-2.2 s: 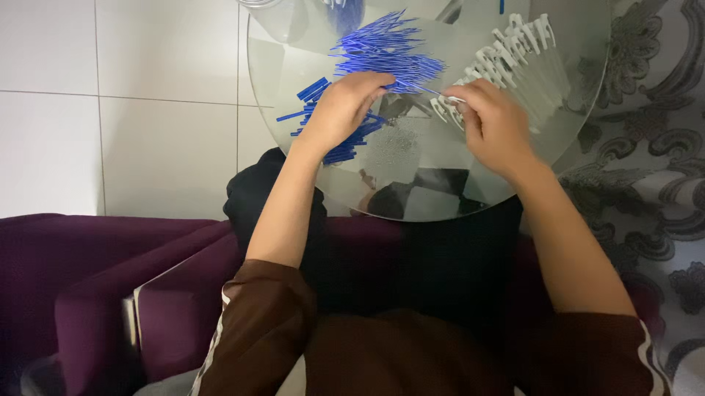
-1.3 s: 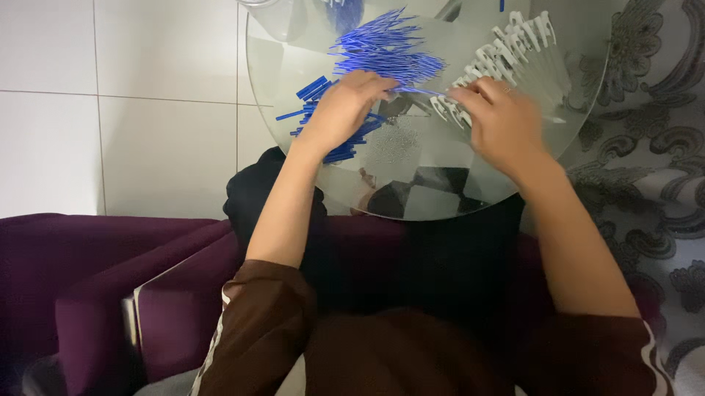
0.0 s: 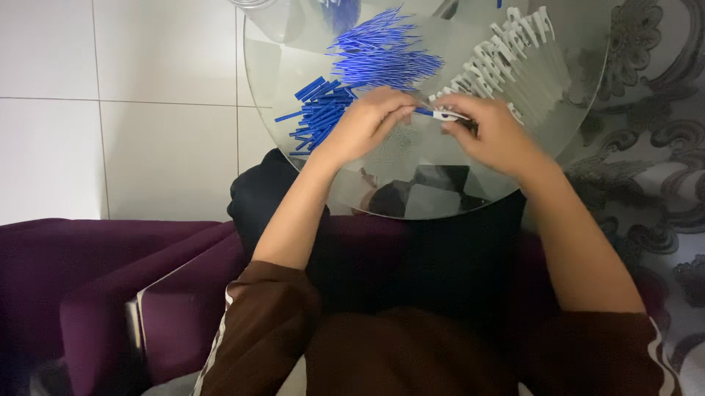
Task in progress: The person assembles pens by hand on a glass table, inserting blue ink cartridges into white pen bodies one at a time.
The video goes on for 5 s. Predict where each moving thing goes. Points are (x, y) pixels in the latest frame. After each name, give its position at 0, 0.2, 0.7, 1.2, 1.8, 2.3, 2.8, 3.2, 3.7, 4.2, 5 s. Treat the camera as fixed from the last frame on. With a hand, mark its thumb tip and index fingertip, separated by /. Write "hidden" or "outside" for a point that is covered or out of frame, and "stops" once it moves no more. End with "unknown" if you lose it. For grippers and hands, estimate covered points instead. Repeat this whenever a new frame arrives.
white and clear pen body: hidden hidden hidden hidden hidden hidden (557, 42) (557, 42) (576, 32) (587, 5) (520, 32)
left hand: (415, 109)/(418, 113) (415, 108)/(406, 120) (425, 116)/(422, 113) (422, 115)/(411, 128) (425, 115)/(414, 130) outside outside (316, 77)/(315, 73) (313, 88)/(306, 84) (364, 84)/(376, 62) (404, 91)/(402, 88)
right hand: (441, 126)/(434, 109) (439, 128)/(434, 105) (432, 127)/(428, 104) (438, 128)/(433, 104) (437, 129)/(432, 106) (497, 81)/(499, 64) (555, 72)/(553, 60) (563, 76)/(572, 71) (593, 67)/(594, 59) (567, 39)/(567, 12) (487, 76)/(485, 64)

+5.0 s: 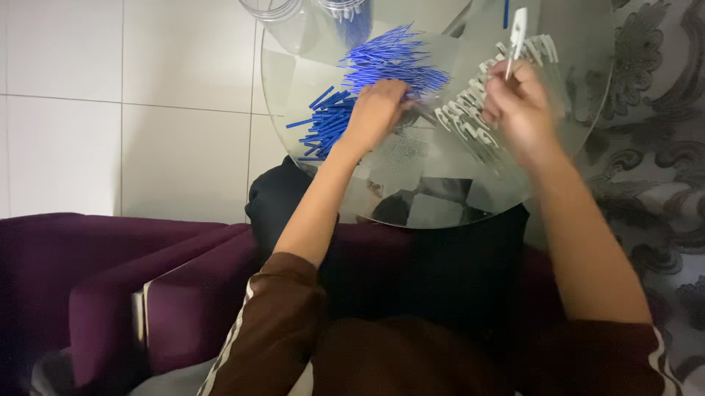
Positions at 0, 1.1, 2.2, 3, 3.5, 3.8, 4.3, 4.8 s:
white and clear pen body: (515, 44) (564, 43) (432, 119) (428, 126) (538, 44) (557, 41) (547, 42) (520, 58)
thin blue ink cartridge: hidden (483, 87) (407, 44) (414, 56) (427, 70) (440, 87) (441, 89) (441, 100)
short dark blue tube: hidden hidden hidden hidden (384, 91) (395, 98) (395, 97) (399, 103)
left hand: (409, 100)/(407, 97) (431, 114)/(449, 100) (383, 70)/(397, 74) (392, 76)/(405, 82) (400, 85)/(409, 90) (410, 95)/(420, 97) (411, 97)/(420, 97) (415, 102)/(424, 107)
right hand: (488, 86)/(486, 75) (515, 67)/(505, 71) (423, 142)/(427, 135) (428, 148)/(432, 149) (489, 88)/(496, 80) (502, 83)/(515, 94) (493, 91)/(513, 105) (476, 97)/(482, 92)

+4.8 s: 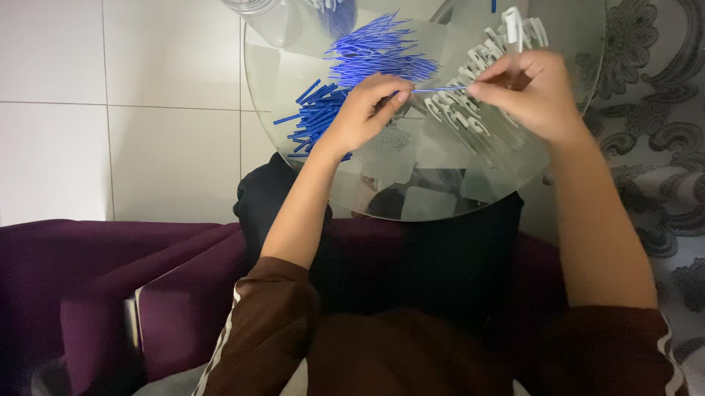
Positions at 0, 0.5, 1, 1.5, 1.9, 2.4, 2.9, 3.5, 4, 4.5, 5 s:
white and clear pen body: (514, 44) (502, 68) (495, 75) (446, 104) (447, 108) (445, 108) (443, 109) (436, 112) (343, 51) hidden hidden
thin blue ink cartridge: (434, 90) (432, 75) (432, 79) (450, 106) (461, 110) (462, 110) hidden hidden hidden hidden hidden
short dark blue tube: (390, 96) (385, 88) (386, 87) (408, 109) hidden hidden hidden hidden hidden hidden hidden
left hand: (407, 94)/(416, 99) (398, 85)/(411, 85) (401, 85)/(402, 98) (416, 111)/(429, 85) (415, 113)/(408, 114) (412, 113)/(414, 119) (416, 107)/(415, 126) (414, 101)/(407, 141) (307, 45)/(319, 44) unknown
right hand: (470, 86)/(476, 81) (505, 66)/(490, 59) (500, 76)/(488, 70) (454, 100)/(452, 99) (451, 114)/(442, 100) (450, 112)/(439, 101) (449, 111)/(437, 104) (443, 111)/(434, 106) (455, 94)/(468, 51) (560, 65)/(568, 57) (554, 75)/(560, 64)

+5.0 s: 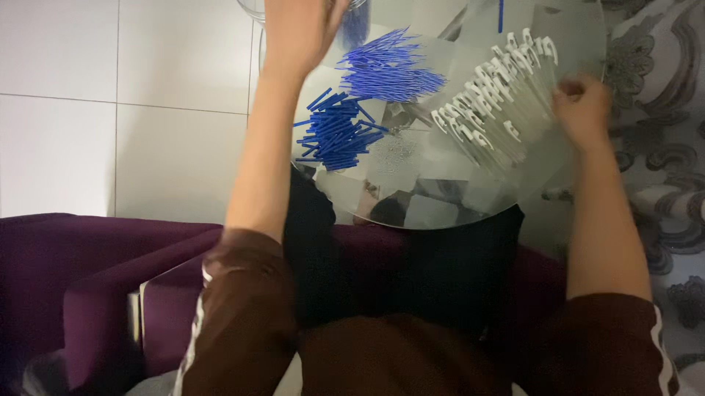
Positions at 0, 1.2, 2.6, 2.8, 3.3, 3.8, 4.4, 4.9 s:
white and clear pen body: (554, 64) (414, 109) (407, 104) (427, 92) (556, 65) (532, 74) (522, 76) (499, 82)
left hand: (343, 1)/outside (347, 92)/(360, 69) (371, 83)/(368, 78) (378, 84)/(375, 82) (418, 140)/(419, 137) (416, 145)/(416, 150) (413, 141)/(413, 147) (416, 144)/(420, 146)
right hand: (555, 90)/(561, 81) (410, 131)/(417, 134) (400, 123)/(416, 134) (421, 111)/(417, 112) (526, 99)/(515, 107) (505, 94)/(497, 103) (490, 102)/(482, 110) (458, 119)/(455, 119)

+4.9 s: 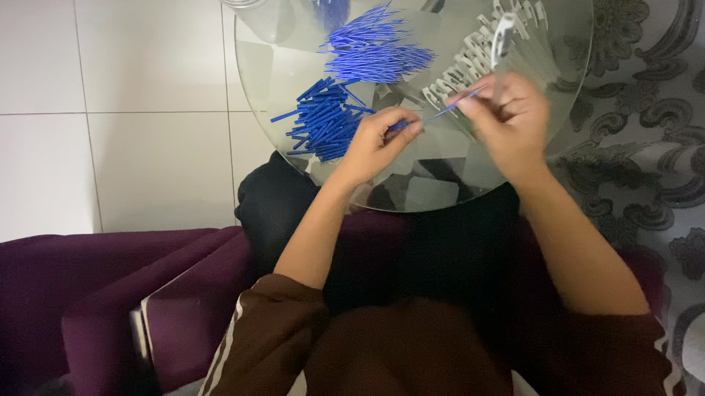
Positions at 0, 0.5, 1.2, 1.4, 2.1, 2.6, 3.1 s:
white and clear pen body: (501, 53) (528, 42) (526, 40) (522, 38) (521, 70) (498, 84) (456, 114)
thin blue ink cartridge: (449, 108) (460, 100) (460, 102) (459, 101) (418, 94) (427, 98) (457, 114)
short dark blue tube: (399, 126) (414, 125) (412, 128) (413, 127) (379, 108) (392, 119) (404, 129)
left hand: (418, 127)/(421, 129) (421, 128)/(438, 124) (421, 132)/(440, 125) (421, 130)/(440, 123) (391, 105)/(404, 108) (395, 110)/(406, 109) (415, 131)/(428, 107)
right hand: (460, 97)/(456, 97) (492, 83)/(503, 87) (489, 81)/(500, 77) (488, 82)/(500, 78) (527, 75)/(523, 64) (509, 85)/(505, 78) (463, 112)/(457, 107)

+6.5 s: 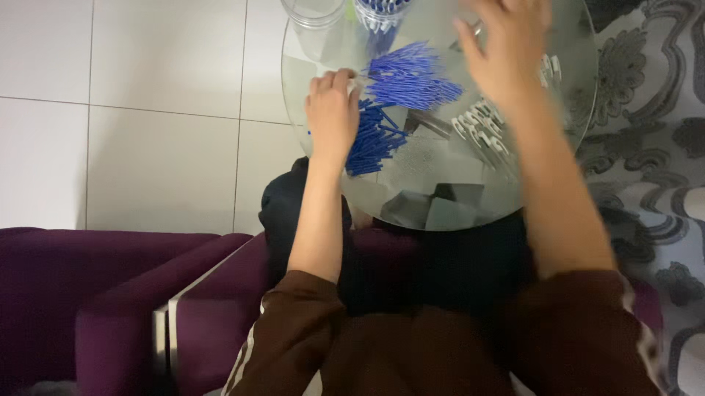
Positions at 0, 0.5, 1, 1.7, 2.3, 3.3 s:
short dark blue tube: hidden hidden (363, 100) hidden hidden (424, 139)
left hand: (358, 93)/(352, 79) (324, 112)/(334, 110) (374, 87)/(371, 95) (369, 72)/(351, 93) (382, 85)/(379, 80) (445, 124)/(452, 119)
right hand: (473, 33)/(481, 23) (577, 116)/(576, 110) (444, 165)/(438, 151) (456, 157)/(441, 165) (440, 160)/(441, 160) (526, 99)/(516, 99)

